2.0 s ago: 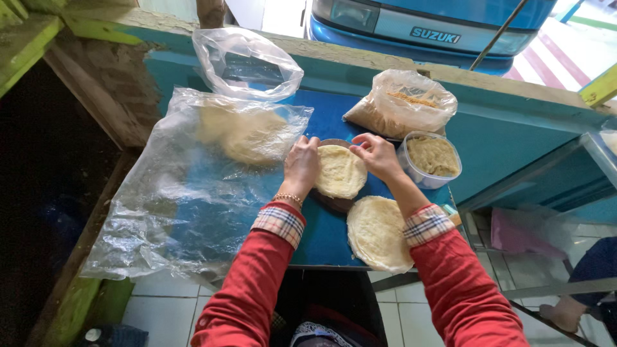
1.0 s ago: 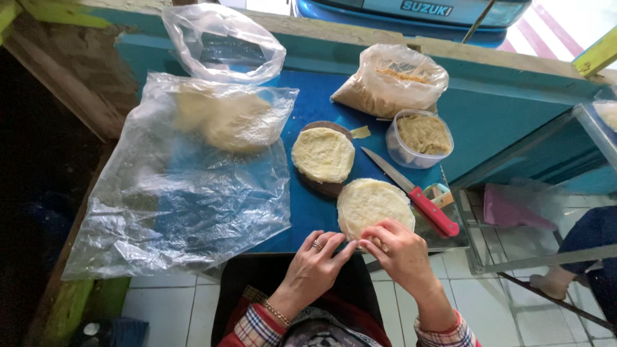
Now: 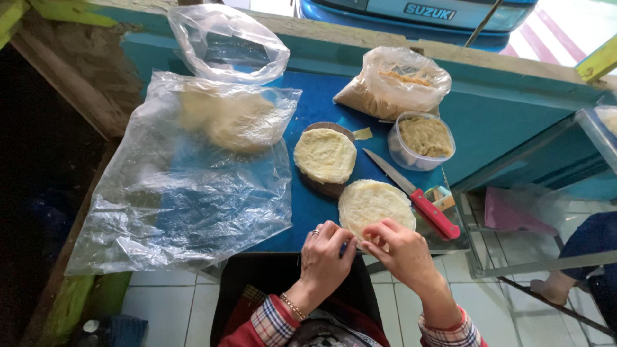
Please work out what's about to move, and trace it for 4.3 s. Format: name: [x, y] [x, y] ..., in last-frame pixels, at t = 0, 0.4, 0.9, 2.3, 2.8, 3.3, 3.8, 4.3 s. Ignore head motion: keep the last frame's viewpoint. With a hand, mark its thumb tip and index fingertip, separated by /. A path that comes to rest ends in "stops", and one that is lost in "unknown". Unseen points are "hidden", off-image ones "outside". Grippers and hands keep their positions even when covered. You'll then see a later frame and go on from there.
thin round pastry wrapper: [376, 211] [375, 212] [374, 213] [384, 210] [402, 189] [415, 156] [383, 180] [395, 177]
left hand: [354, 241]/[351, 239] [350, 254]/[360, 237] [361, 237]/[353, 241] [387, 213]/[364, 209] [400, 174]/[378, 184] [389, 151]/[385, 156] [331, 177]/[330, 177] [379, 207]/[367, 204]
right hand: [364, 244]/[368, 235] [368, 237]/[370, 234] [378, 227]/[377, 225] [398, 193]/[389, 194] [408, 166]/[401, 168] [440, 135]/[426, 137] [441, 154]/[420, 149] [407, 159]/[403, 157]

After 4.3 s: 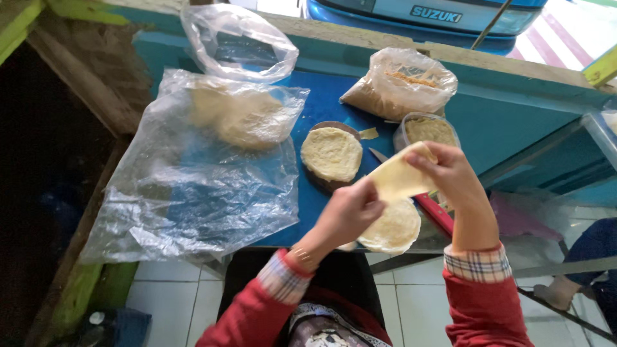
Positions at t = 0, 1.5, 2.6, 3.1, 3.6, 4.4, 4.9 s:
thin round pastry wrapper: [400, 175] [335, 152] [331, 151] [331, 151] [331, 151] hidden hidden
thin round pastry wrapper: hidden [364, 218] [364, 218] [373, 215] [384, 197] [336, 150] [333, 152]
left hand: [384, 205]/[371, 202] [312, 119]/[313, 121] [335, 185]/[333, 181] [369, 217]/[371, 193] [380, 175]/[377, 164] [318, 118]/[319, 118] [312, 120]/[310, 119]
right hand: [412, 159]/[408, 157] [335, 121]/[336, 119] [363, 177]/[362, 172] [380, 217]/[380, 205] [395, 187]/[392, 170] [345, 125]/[348, 124] [338, 128]/[342, 116]

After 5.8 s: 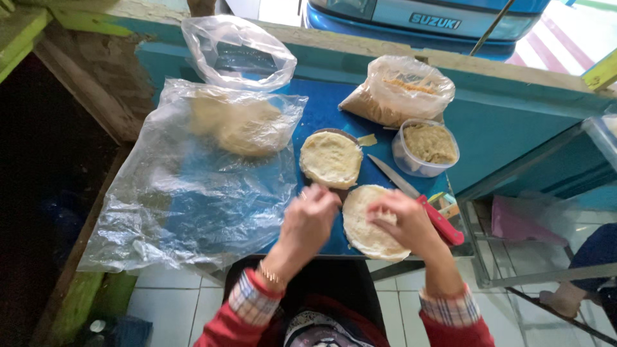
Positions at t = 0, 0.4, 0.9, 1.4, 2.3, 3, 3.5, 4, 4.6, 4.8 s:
thin round pastry wrapper: [375, 222] [375, 222] [381, 216] [379, 217] [405, 210] [414, 167] [345, 163] [331, 158] stops
left hand: [332, 209]/[332, 207] [350, 243]/[353, 237] [363, 238]/[359, 237] [363, 226]/[361, 221] [392, 182]/[394, 181] [419, 144]/[411, 142] [365, 139]/[358, 132] [327, 135]/[320, 132] [311, 130]/[313, 121] [306, 130]/[312, 122]
right hand: [370, 219]/[372, 210] [368, 250]/[370, 241] [373, 240]/[376, 234] [381, 227]/[383, 218] [430, 199]/[429, 192] [450, 167]/[440, 150] [377, 149]/[371, 138] [338, 130]/[338, 126] [348, 132]/[346, 130] [348, 137]/[347, 133]

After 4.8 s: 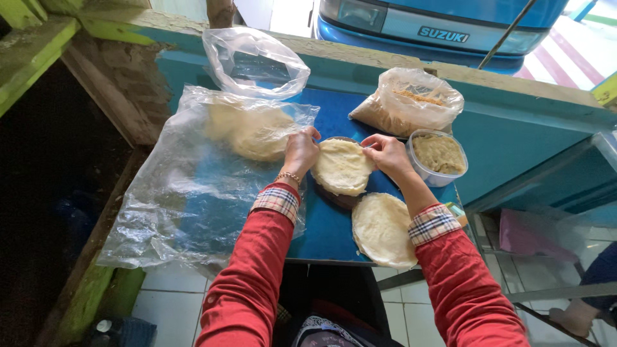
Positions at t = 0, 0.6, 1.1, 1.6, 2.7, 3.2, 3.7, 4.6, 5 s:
left hand: [317, 137]/[323, 130] [337, 191]/[340, 191] [343, 212]/[351, 202] [368, 259]/[370, 251] [376, 251]/[372, 250] [378, 249]/[374, 248] [369, 241]/[366, 241] [382, 247]/[381, 249] [378, 248]/[379, 257]
right hand: [357, 145]/[357, 141] [361, 185]/[357, 181] [381, 246]/[385, 234] [383, 260]/[384, 254] [387, 264]/[390, 258] [385, 258]/[388, 249] [382, 258]/[383, 254] [390, 250]/[390, 251] [395, 243]/[395, 244]

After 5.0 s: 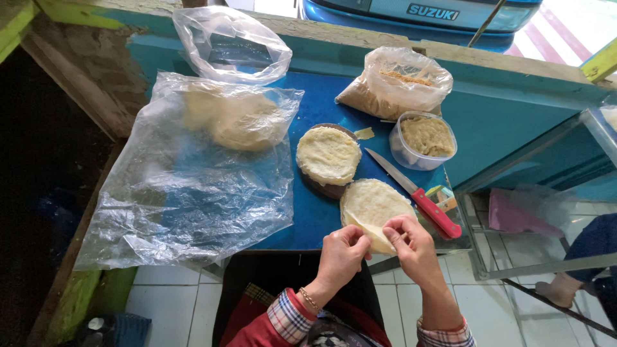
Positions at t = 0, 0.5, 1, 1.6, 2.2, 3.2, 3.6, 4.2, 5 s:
thin round pastry wrapper: [377, 213] [375, 211] [373, 204] [410, 164] [365, 165] [324, 156] stops
left hand: [368, 235]/[369, 244] [366, 239]/[367, 246] [378, 251]/[380, 229] [369, 247]/[372, 232] [357, 148]/[358, 144] [311, 128]/[310, 128] [326, 158]/[323, 152] [357, 244]/[359, 241] [364, 240]/[361, 236]
right hand: [386, 229]/[385, 230] [384, 212]/[387, 210] [395, 190]/[401, 189] [428, 128]/[435, 128] [379, 119]/[383, 117] [329, 122]/[332, 120] [358, 169]/[363, 164] [376, 248]/[379, 239] [379, 241]/[380, 237]

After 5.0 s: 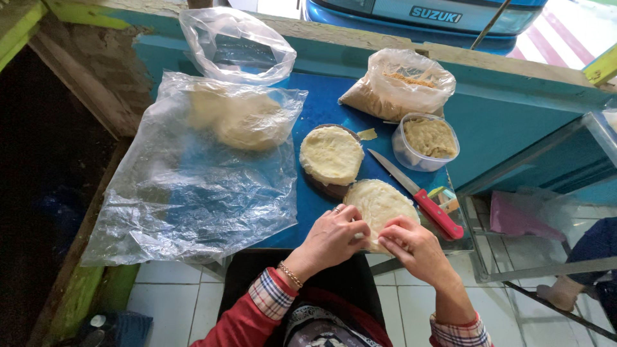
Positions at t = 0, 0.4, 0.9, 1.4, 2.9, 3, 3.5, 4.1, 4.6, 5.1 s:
thin round pastry wrapper: [380, 213] [380, 212] [387, 210] [384, 194] [356, 168] [353, 176] [358, 144] [333, 155] stops
left hand: [366, 240]/[363, 236] [375, 230]/[372, 225] [372, 217]/[370, 199] [384, 193]/[369, 147] [365, 146]/[355, 145] [355, 151]/[353, 153] [346, 119]/[341, 120] [318, 128]/[314, 128] [313, 134]/[306, 132] [349, 196]/[347, 195]
right hand: [381, 242]/[382, 238] [382, 234]/[386, 226] [400, 195]/[404, 192] [371, 174]/[373, 162] [367, 164]/[359, 153] [378, 164]/[367, 165] [375, 119]/[370, 120] [338, 127]/[341, 128] [342, 132]/[348, 124] [371, 234]/[375, 227]

